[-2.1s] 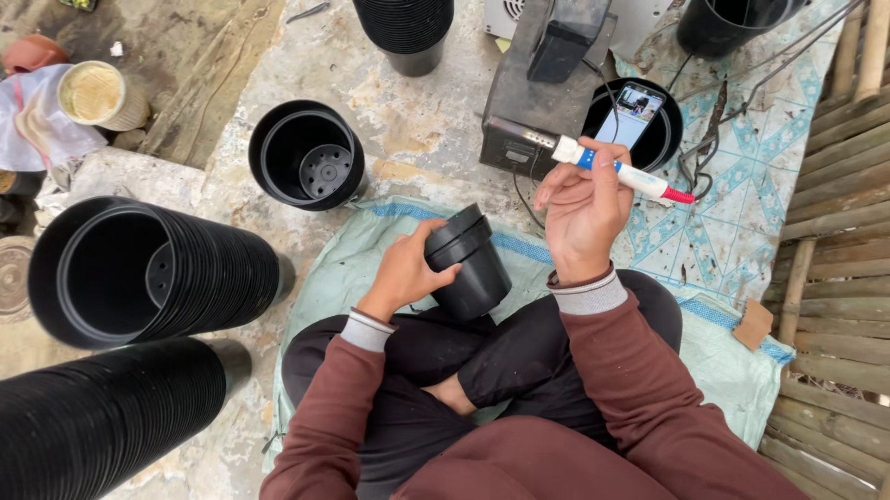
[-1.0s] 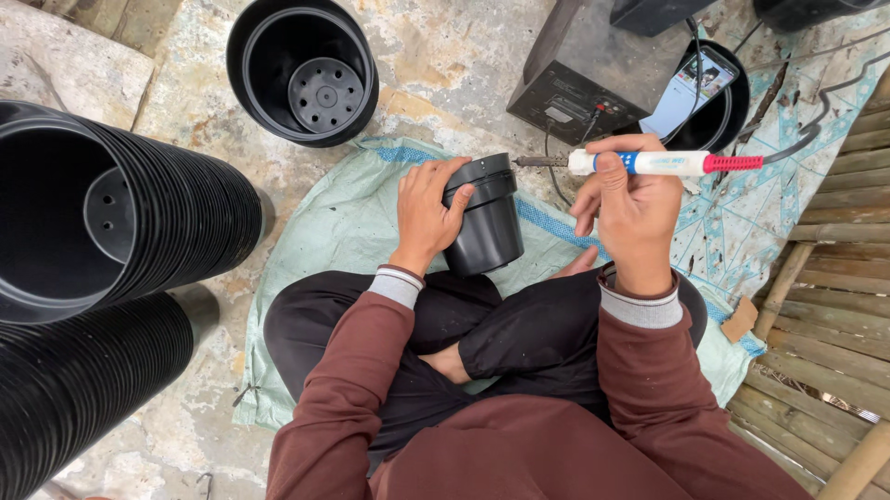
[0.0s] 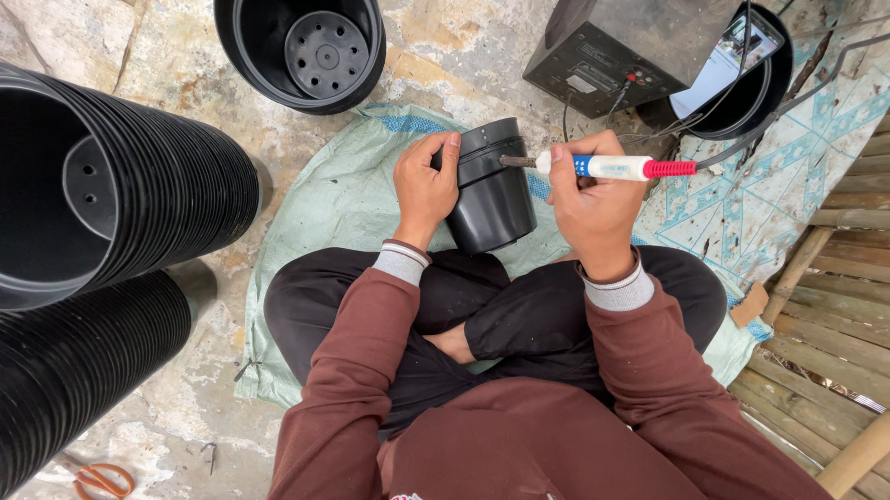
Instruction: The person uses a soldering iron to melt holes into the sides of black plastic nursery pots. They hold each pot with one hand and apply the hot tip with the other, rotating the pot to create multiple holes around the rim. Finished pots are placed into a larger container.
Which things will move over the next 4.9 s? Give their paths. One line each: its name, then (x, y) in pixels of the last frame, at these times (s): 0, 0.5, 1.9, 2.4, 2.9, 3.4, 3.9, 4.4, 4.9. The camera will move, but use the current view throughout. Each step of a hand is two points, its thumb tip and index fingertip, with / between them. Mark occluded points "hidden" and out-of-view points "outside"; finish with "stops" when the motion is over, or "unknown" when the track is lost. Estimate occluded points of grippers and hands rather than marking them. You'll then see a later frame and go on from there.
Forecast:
soldering iron: (598, 167) (577, 153) (546, 76) (587, 55) (548, 48) (519, 55) (573, 31) (562, 86) (552, 97)
dusty black plastic pot: (485, 136) (471, 128) (465, 79) (459, 81) (446, 83) (453, 112) (467, 98) (455, 95) (458, 94)
black plastic pot: (489, 199) (476, 193) (472, 145) (462, 147) (443, 169) (459, 175) (469, 164) (459, 160) (463, 159)
left hand: (456, 137)/(457, 141) (442, 131)/(443, 136) (437, 77)/(436, 87) (423, 70)/(414, 99) (354, 79)/(376, 67) (396, 93)/(410, 80) (427, 88)/(417, 115) stops
right hand: (555, 149)/(562, 160) (532, 136)/(543, 146) (502, 65)/(514, 79) (535, 42)/(539, 51) (536, 17)/(515, 30) (488, 44)/(492, 52) (537, 8)/(537, 16) (519, 71)/(525, 83) (512, 83)/(522, 93)

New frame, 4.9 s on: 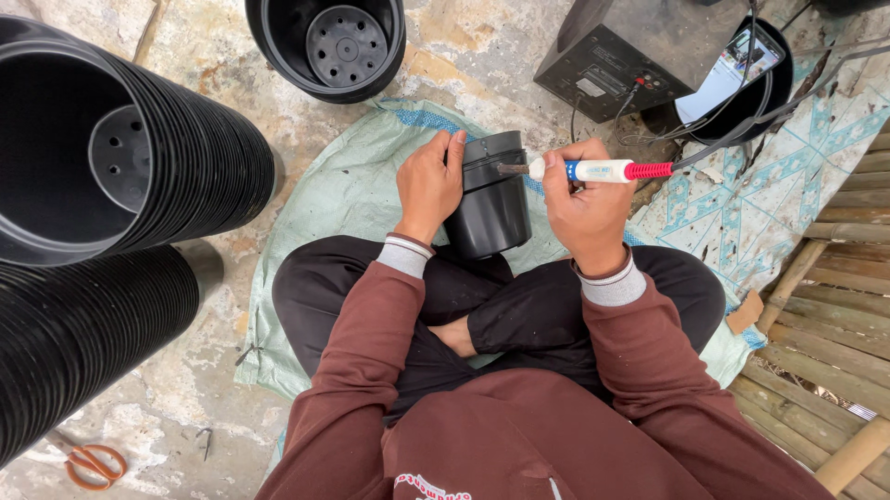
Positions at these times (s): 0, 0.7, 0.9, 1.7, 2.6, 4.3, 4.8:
soldering iron: (584, 171) (574, 166) (569, 166) (557, 168) (599, 109) (603, 106) (575, 124)
dusty black plastic pot: (488, 146) (491, 144) (490, 144) (489, 144) (477, 151) (500, 146) (507, 182)
black plastic pot: (487, 207) (487, 205) (486, 203) (486, 204) (479, 227) (487, 216) (501, 248)
left hand: (463, 135)/(449, 161) (463, 133)/(451, 159) (463, 133)/(451, 159) (463, 133)/(451, 159) (389, 139)/(410, 157) unknown
right hand: (548, 153)/(555, 163) (536, 154)/(546, 165) (531, 155)/(540, 166) (518, 158)/(529, 166) (596, 99)/(574, 92) (590, 92)/(572, 98) (549, 117)/(541, 122)

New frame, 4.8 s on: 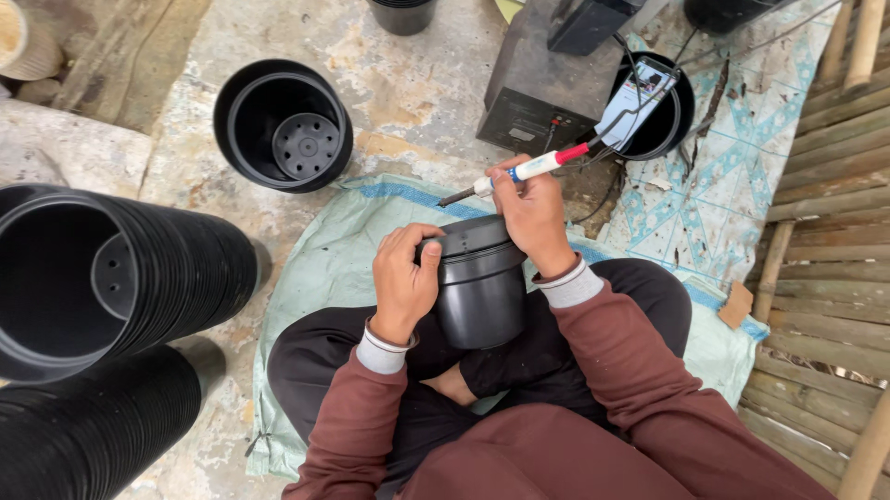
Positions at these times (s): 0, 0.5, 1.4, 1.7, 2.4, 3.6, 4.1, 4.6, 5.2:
soldering iron: (520, 172) (521, 174) (537, 215) (531, 214) (526, 213) (482, 212) (486, 220) (645, 164) (611, 135)
dusty black plastic pot: (470, 235) (465, 241) (436, 209) (435, 209) (435, 208) (435, 205) (433, 203) (398, 205) outside
black plastic pot: (478, 294) (477, 298) (456, 262) (457, 261) (459, 258) (444, 260) (448, 259) (396, 278) outside
left hand: (441, 240)/(439, 235) (424, 240)/(420, 267) (408, 203)/(416, 226) (409, 202)/(418, 227) (409, 200)/(420, 225) (393, 197)/(402, 225) (394, 197)/(404, 219) (318, 204)/(360, 197) outside
right hand: (495, 172)/(490, 176) (495, 172)/(488, 176) (503, 210)/(505, 209) (495, 210)/(499, 211) (493, 210)/(495, 211) (453, 220)/(463, 215) (464, 220)/(468, 213) (623, 147)/(607, 160) (612, 122)/(598, 136)

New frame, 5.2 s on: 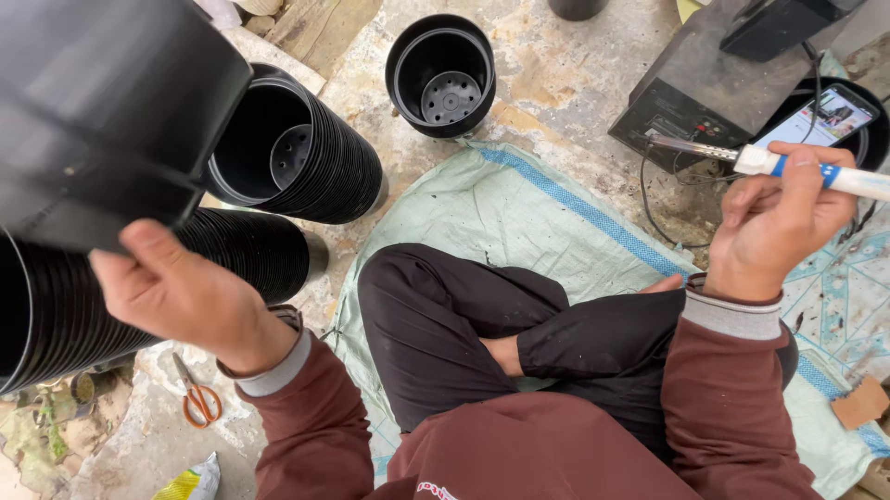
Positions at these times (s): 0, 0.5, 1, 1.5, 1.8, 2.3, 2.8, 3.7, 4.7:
soldering iron: (800, 169) (790, 161) (835, 165) (883, 180) (872, 186) (872, 186) (866, 181) (851, 165) outside
dusty black plastic pot: (83, 208) (173, 117) (470, 124) (607, 227) stops
black plastic pot: (104, 97) (249, 120) (244, 128) stops
black plastic pot: (439, 75) (439, 75) (439, 75) (439, 75) (439, 75) (451, 71) (438, 64) (436, 68) (566, 44)
left hand: (140, 212)/(136, 197) (263, 172)/(239, 181) (468, 211)/(465, 214) (561, 262)/(562, 238) (487, 122)/(473, 83) (462, 117)/(457, 121) (457, 123)/(443, 114) (450, 113)/(439, 113) (542, 122)/(555, 112)
right hand: (807, 155)/(783, 167) (771, 139)/(752, 147) (835, 143)/(803, 149) outside/(857, 167) outside/(848, 170) (886, 167)/(844, 170) (886, 160)/(843, 165) (872, 147)/(830, 149) outside

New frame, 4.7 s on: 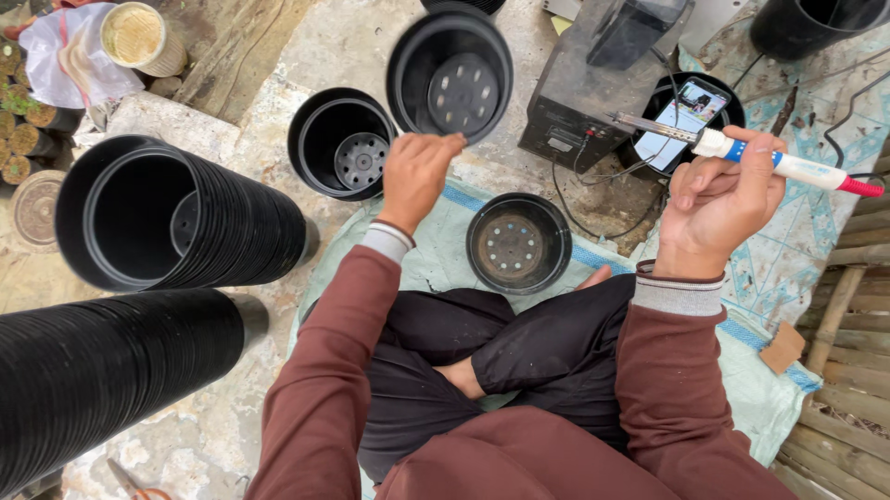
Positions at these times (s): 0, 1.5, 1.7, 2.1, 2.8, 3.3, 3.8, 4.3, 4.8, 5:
soldering iron: (758, 156) (751, 149) (748, 149) (752, 151) (761, 151) (775, 154) (761, 147) (804, 164) (787, 159) (759, 158)
black plastic pot: (449, 79) (444, 120) (444, 120) (444, 120) hidden hidden hidden hidden hidden hidden
black plastic pot: (341, 143) (334, 134) (333, 133) (328, 131) (454, 124) (454, 124) (454, 124) hidden hidden hidden
black plastic pot: hidden hidden hidden hidden (329, 142) (337, 140) (378, 87) (450, 127) stops
black plastic pot: hidden hidden hidden hidden hidden hidden (311, 151) (336, 146) (333, 135) (331, 134)
left hand: (448, 150)/(457, 139) (374, 173)/(363, 175) (376, 172)/(365, 176) (373, 172)/(354, 161) (427, 171)/(411, 129) (369, 187)/(372, 173) (396, 160)/(407, 142) (369, 194)/(363, 171) (367, 190)/(358, 191) (367, 183)/(354, 188)
right hand: (773, 142)/(736, 140) (775, 139)/(734, 139) (773, 140)/(731, 137) (776, 141)/(732, 138) (789, 142)/(746, 137) (807, 145)/(754, 139) (795, 140)/(743, 136) (846, 161)/(787, 147) (824, 154)/(766, 147) (792, 152)/(741, 149)

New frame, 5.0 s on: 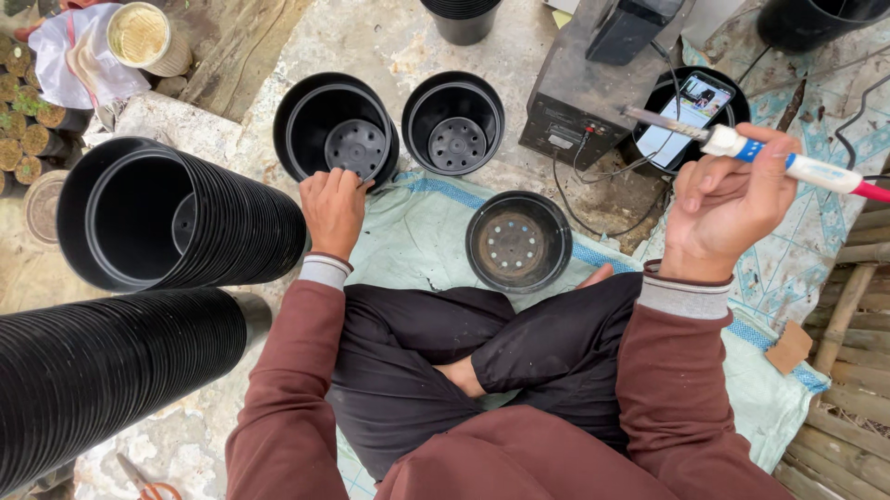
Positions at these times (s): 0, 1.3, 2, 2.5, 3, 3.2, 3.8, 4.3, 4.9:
soldering iron: (765, 154) (583, 170) (585, 168) (576, 178) (574, 176) (571, 177) stops
black plastic pot: (334, 132) (463, 121) (463, 121) hidden hidden hidden hidden hidden hidden
black plastic pot: hidden (342, 140) (358, 83) (487, 117) (487, 117) (487, 117) (487, 117) hidden hidden
black plastic pot: hidden hidden (333, 147) (333, 147) (332, 132) (330, 130) (412, 84) (462, 120) (462, 120)
left hand: (369, 181)/(356, 186) (388, 168)/(386, 167) (414, 156)/(412, 141) (393, 189)/(373, 141) (368, 170)/(365, 157) (370, 170)/(362, 157) (425, 157)/(427, 141) (366, 172)/(352, 141) (363, 178)/(363, 171)
right hand: (799, 148)/(746, 145) (578, 160)/(557, 168) (574, 161)/(555, 164) (558, 174)/(541, 178) (553, 172)/(536, 177) (550, 174)/(533, 178) (545, 179)/(531, 180) stops

